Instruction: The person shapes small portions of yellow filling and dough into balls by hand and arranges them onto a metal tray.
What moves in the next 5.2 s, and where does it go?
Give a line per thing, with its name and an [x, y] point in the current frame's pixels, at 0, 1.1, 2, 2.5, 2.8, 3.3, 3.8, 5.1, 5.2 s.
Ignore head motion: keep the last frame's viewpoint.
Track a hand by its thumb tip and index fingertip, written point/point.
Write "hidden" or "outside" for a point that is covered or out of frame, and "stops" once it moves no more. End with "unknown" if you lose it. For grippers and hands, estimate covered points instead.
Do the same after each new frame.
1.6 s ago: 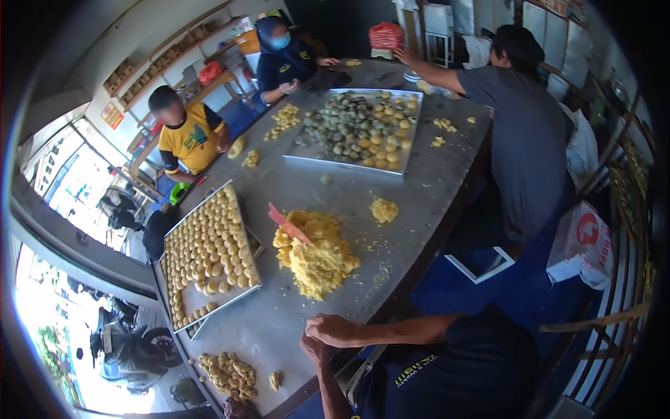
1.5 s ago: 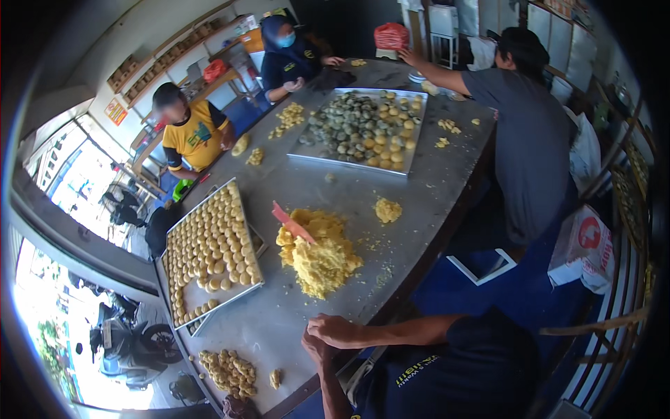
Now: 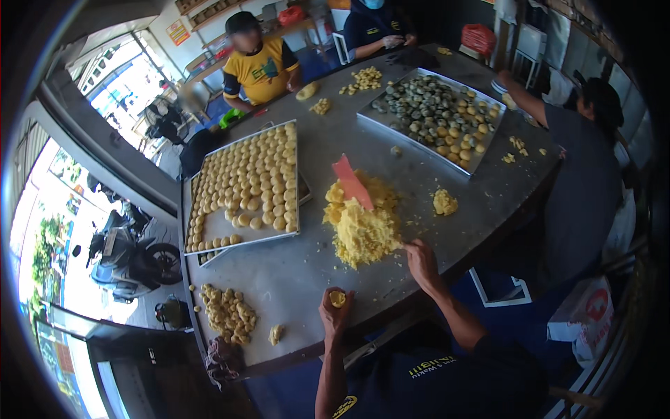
left hand: [352, 293]/[341, 293] [351, 292]/[342, 293] [329, 296]/[326, 296] [297, 277]/[296, 280] [310, 286]/[305, 284] [266, 301]/[256, 288] [278, 334]/[272, 332] [307, 306]/[301, 309] [295, 287]/[287, 287]
right hand: [408, 249]/[403, 243] [375, 231]/[384, 207] [393, 262]/[392, 248] [388, 257]/[387, 235] [388, 258]/[392, 234] [389, 254]/[389, 248] [400, 264]/[395, 248] [398, 247]/[400, 235] [403, 250]/[404, 234]

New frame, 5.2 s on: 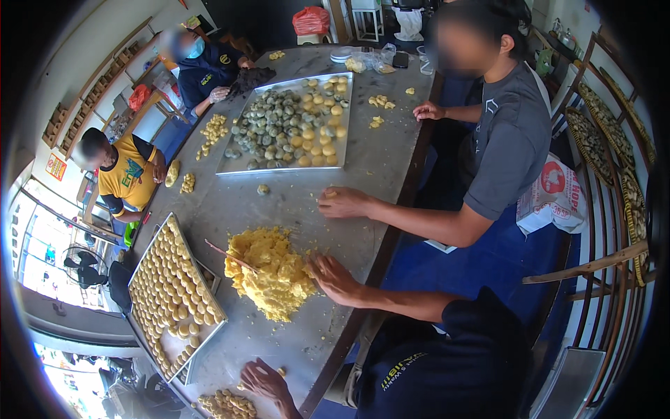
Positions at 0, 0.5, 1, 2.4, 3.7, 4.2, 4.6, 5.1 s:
round yellow dough ball: [281, 372] [281, 372] [283, 376] hidden hidden [284, 374] [284, 374] [270, 386]
left hand: [260, 362]/[255, 366] [265, 352]/[260, 353] [288, 370]/[283, 371] [304, 343]/[297, 342] [290, 363]/[288, 364] [257, 369]/[259, 370] [274, 370]/[264, 366] [277, 382]/[264, 386]
right hand: [321, 277]/[311, 263] [323, 280]/[315, 276] [332, 280]/[319, 275] [301, 352]/[292, 350] [321, 289]/[307, 277] [306, 295]/[298, 280] [306, 291]/[302, 276] [313, 285]/[305, 279]

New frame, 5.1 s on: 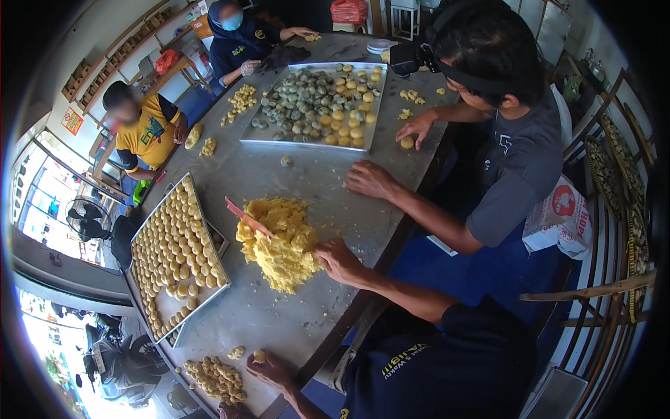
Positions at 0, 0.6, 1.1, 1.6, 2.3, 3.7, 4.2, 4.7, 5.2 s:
round yellow dough ball: [260, 357] [253, 366] hidden hidden [223, 339] stops
round yellow dough ball: hidden hidden hidden hidden hidden hidden hidden [280, 342] [292, 314]
left hand: [267, 355]/[253, 356] [254, 361]/[242, 364] [246, 368]/[240, 368] [251, 361]/[246, 359] [244, 358]/[234, 357] [266, 320]/[256, 322] [267, 326]/[260, 327] [278, 343]/[273, 345] [282, 318]/[289, 309]
right hand: [323, 261]/[316, 254] [330, 264]/[318, 248] [330, 264]/[317, 248] [320, 273]/[315, 250] [331, 249]/[323, 240] [332, 250]/[324, 243] [334, 256]/[329, 253] [346, 260]/[338, 248] [305, 312]/[296, 305]

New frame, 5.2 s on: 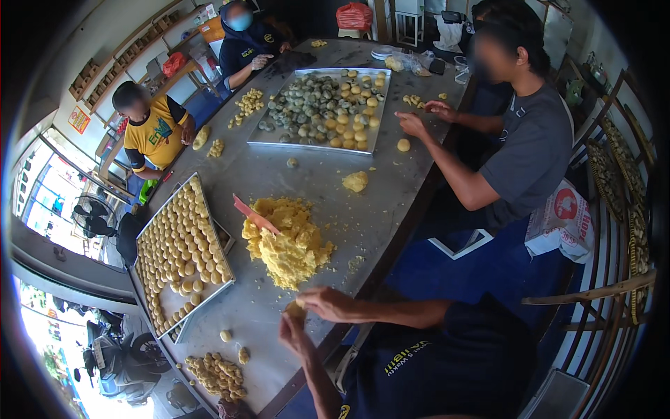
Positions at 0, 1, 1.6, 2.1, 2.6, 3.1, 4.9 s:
round yellow dough ball: [295, 310] hidden hidden [274, 338] [274, 338] hidden hidden
left hand: [285, 314]/[292, 306] [310, 314]/[302, 312] [270, 338]/[276, 338] [267, 339]/[266, 337] [265, 333]/[258, 330] [234, 340]/[225, 340] [234, 350]/[231, 351]
right hand: [307, 309]/[299, 302] [298, 318]/[286, 306] [334, 270]/[331, 250] [344, 264]/[338, 251] [344, 262]/[335, 249] [338, 268]/[330, 257] [320, 262]/[317, 257]

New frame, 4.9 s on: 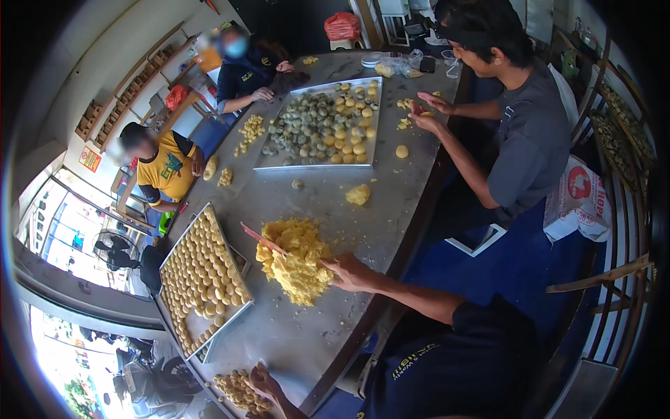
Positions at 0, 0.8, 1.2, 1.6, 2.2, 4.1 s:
left hand: [259, 365]/[257, 366] [253, 360]/[252, 362] [271, 377]/[262, 369] [293, 351]/[287, 352] [283, 332]/[274, 330] [328, 322]/[322, 321]
right hand: [334, 276]/[330, 271] [342, 278]/[340, 277] [344, 272]/[338, 264] [345, 269]/[335, 260] [350, 264]/[342, 260] [321, 325]/[315, 319]

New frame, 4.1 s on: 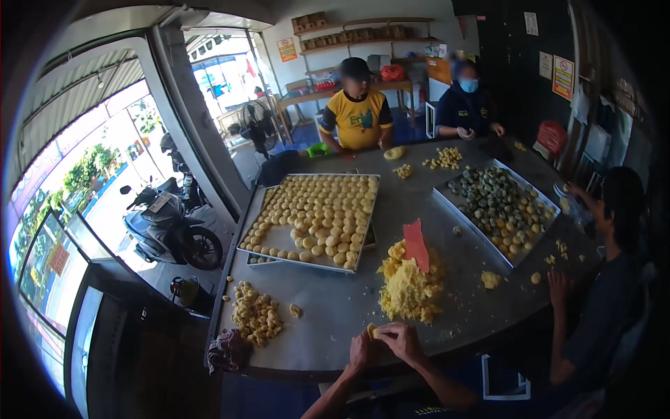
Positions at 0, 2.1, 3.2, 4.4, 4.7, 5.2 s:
left hand: [377, 339]/[372, 334] [331, 314]/[325, 312] [287, 323]/[278, 316] [297, 310]/[295, 310] [297, 314]/[295, 313] [335, 337]/[330, 334]
right hand: [380, 337]/[380, 329] [426, 314]/[426, 301] [425, 319]/[426, 307] [431, 333]/[432, 322] [428, 315]/[427, 311] [432, 329]/[433, 320]

